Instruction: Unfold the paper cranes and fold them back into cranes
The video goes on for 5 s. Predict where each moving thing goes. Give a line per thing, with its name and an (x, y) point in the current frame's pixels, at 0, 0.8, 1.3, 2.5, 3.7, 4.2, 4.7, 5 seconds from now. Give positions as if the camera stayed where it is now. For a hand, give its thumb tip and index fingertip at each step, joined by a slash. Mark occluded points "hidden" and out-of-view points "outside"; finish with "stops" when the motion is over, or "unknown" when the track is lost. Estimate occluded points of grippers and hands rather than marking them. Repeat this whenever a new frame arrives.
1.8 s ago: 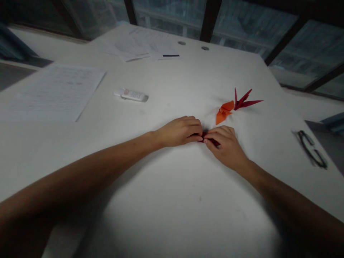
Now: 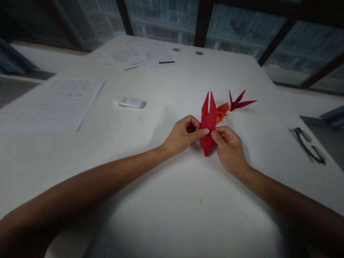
red paper crane: (208, 125) (204, 131) (205, 131) (206, 134) (207, 130) (206, 127) (209, 123) (211, 124)
left hand: (211, 132)/(199, 129) (207, 132)/(200, 116) (200, 136)/(208, 129) (208, 133)/(202, 133) (208, 139)/(208, 126) (201, 138)/(210, 133) (207, 135)/(198, 122) (208, 137)/(201, 134)
right hand: (212, 132)/(212, 133) (209, 134)/(211, 133) (211, 133)/(212, 131) (210, 133)/(210, 134) (209, 137)/(211, 128) (212, 141)/(211, 134) (211, 134)/(215, 128) (211, 133)/(213, 131)

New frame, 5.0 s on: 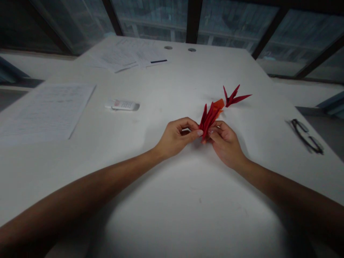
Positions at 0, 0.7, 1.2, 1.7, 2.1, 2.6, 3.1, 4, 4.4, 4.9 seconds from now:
red paper crane: (207, 121) (213, 139) (208, 136) (203, 119) (205, 122) (203, 124) (201, 127) (201, 129) (200, 131) (200, 134)
left hand: (205, 135)/(198, 133) (204, 148)/(206, 145) (198, 144)/(200, 142) (198, 129)/(197, 128) (200, 131)/(196, 126) (199, 132)/(195, 117) (200, 131)/(195, 120) (200, 131)/(197, 124) (200, 129)/(197, 125) (203, 133)/(198, 130)
right hand: (209, 130)/(210, 128) (203, 140)/(208, 132) (207, 135)/(210, 132) (207, 132)/(208, 131) (204, 132)/(207, 133) (207, 130)/(212, 125) (203, 134)/(206, 121) (209, 131)/(208, 130) (210, 132)/(211, 126) (207, 133)/(213, 123)

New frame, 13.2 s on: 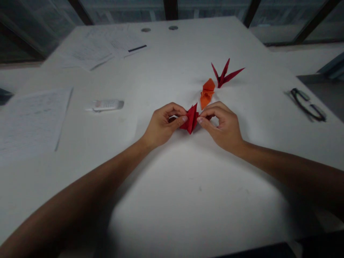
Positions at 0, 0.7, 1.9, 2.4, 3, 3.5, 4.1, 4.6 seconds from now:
right hand: (199, 118)/(200, 120) (202, 116)/(206, 120) (199, 122)/(202, 114) (199, 118)/(200, 115) (199, 117)/(202, 111) (199, 118)/(204, 113) (203, 115)/(206, 109) (203, 113)/(207, 109)

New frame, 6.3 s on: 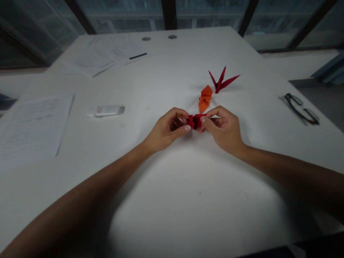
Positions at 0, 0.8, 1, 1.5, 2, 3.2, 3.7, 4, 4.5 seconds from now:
red paper crane: (195, 123) (193, 128) (193, 127) (192, 130) (184, 114) (159, 94) stops
left hand: (191, 128)/(189, 119) (191, 128)/(187, 127) (191, 129)/(189, 128) (189, 133)/(188, 128) (172, 110)/(172, 112) (179, 112)/(178, 115) (190, 136)/(192, 135) (188, 136)/(188, 137) (189, 136)/(191, 135)
right hand: (200, 118)/(205, 121) (198, 126)/(203, 128) (199, 127)/(202, 128) (198, 131)/(200, 131) (204, 115)/(208, 117) (207, 110)/(209, 115) (201, 116)/(202, 120) (192, 135)/(190, 137) (206, 116)/(200, 102)

